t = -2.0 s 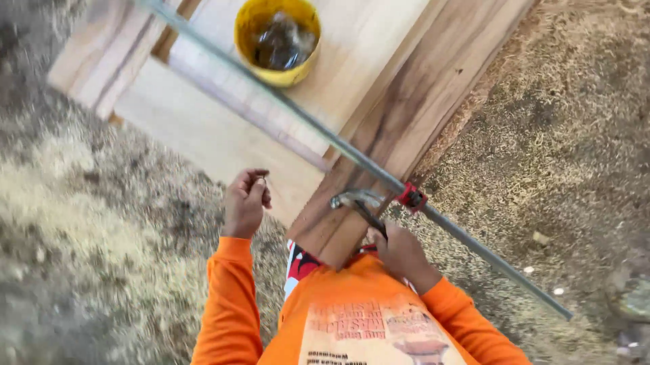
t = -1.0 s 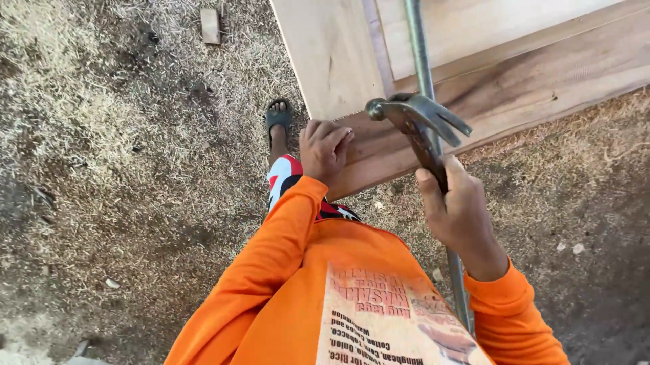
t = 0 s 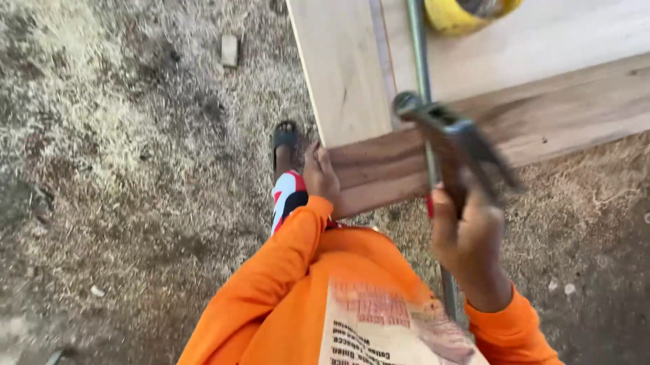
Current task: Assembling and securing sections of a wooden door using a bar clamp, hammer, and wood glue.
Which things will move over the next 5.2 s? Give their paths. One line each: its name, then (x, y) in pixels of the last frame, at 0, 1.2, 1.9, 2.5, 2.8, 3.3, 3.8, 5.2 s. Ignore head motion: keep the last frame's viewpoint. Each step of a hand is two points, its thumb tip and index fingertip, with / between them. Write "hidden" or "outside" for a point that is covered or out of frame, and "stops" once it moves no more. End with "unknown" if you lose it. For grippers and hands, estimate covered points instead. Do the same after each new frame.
claw hammer with dark handle: (449, 157) (386, 186) (366, 157) (344, 71) (342, 65) (343, 68) (350, 28) outside
left hand: (323, 153)/(317, 144) (325, 151)/(318, 142) (230, 176)/(223, 163) outside outside outside outside outside
right hand: (437, 194)/(442, 194) (391, 200)/(397, 196) (356, 167)/(362, 179) (333, 73)/(340, 89) (331, 74)/(340, 80) (340, 67)/(344, 76) (342, 15)/(339, 34) outside

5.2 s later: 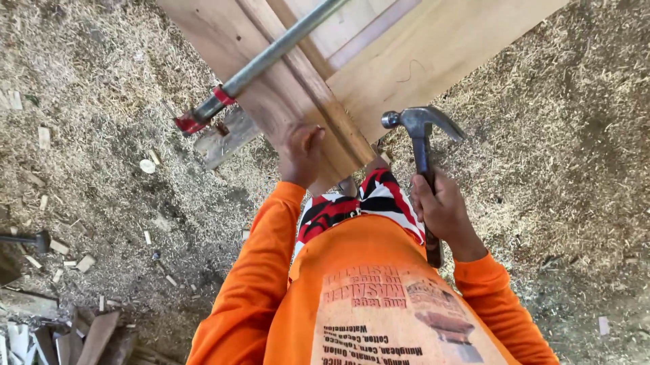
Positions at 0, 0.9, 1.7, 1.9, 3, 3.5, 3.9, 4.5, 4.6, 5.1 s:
claw hammer with dark handle: (422, 164) (407, 159) (548, 158) (376, 158) (423, 148) (368, 164) (377, 145) (308, 115) (289, 112) (205, 98)
small metal nail: (321, 129) (337, 137) hidden hidden hidden hidden hidden hidden hidden hidden
left hand: (320, 130)/(317, 128) (336, 143)/(337, 134) (293, 147)/(270, 140) (292, 151)/(268, 143) (293, 152)/(269, 143) (294, 151)/(268, 142) (312, 216)/(309, 201) (56, 324)/(101, 287) outside/(53, 278) outside
right hand: (417, 178)/(413, 186) (388, 180)/(388, 186) (448, 179)/(441, 187) (380, 184)/(385, 188) (380, 183)/(381, 184) (362, 176)/(372, 176) (372, 163)/(379, 158) (298, 135)/(304, 129) (271, 130)/(282, 127) (170, 119)/(190, 132)

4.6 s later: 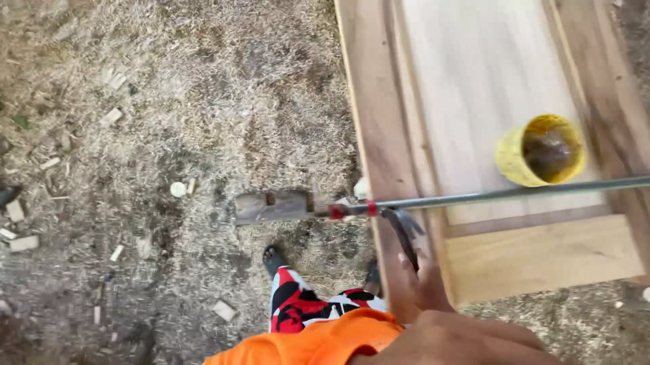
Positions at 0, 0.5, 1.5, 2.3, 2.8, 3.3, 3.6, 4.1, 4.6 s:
claw hammer with dark handle: (407, 244) (371, 206) (405, 125) stops
long metal bar clamp with red jaws: (528, 192) (528, 192) (528, 192) (519, 194) (512, 205) (521, 190) (525, 198) (550, 190) (555, 192)
left hand: outside (193, 198)/(216, 211) (234, 125)/(229, 129) (410, 9)/outside (409, 15)/outside (409, 19)/outside (418, 44)/(425, 14) (427, 42)/(434, 10) (418, 100)/(455, 87)
right hand: (406, 256)/(407, 255) (365, 216)/(363, 228) (319, 216)/(307, 233) (323, 206)/(320, 216) (328, 219)/(322, 220) (323, 223)/(312, 204) (334, 230)/(335, 211) (330, 227)/(334, 224) (331, 242)/(326, 231)

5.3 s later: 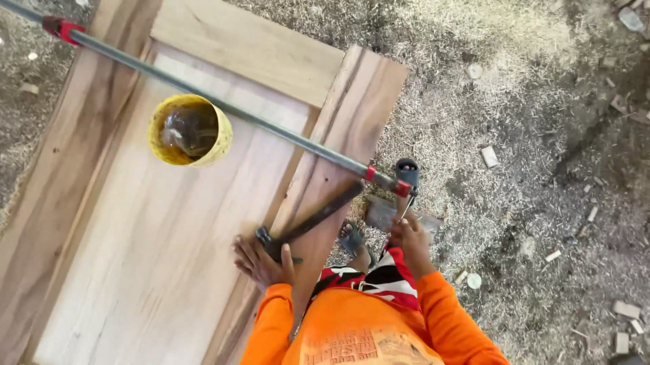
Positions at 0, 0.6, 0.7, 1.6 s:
long metal bar clamp with red jaws: (183, 85) (192, 93) (201, 96) (215, 85)
left hand: (288, 247)/(253, 237) (287, 247)/(252, 235) (286, 247)/(251, 235) (275, 91)/(287, 93)
right hand: (411, 219)/(410, 217) (441, 177)/(418, 201) (422, 180)/(412, 200) (449, 144)/(446, 145)

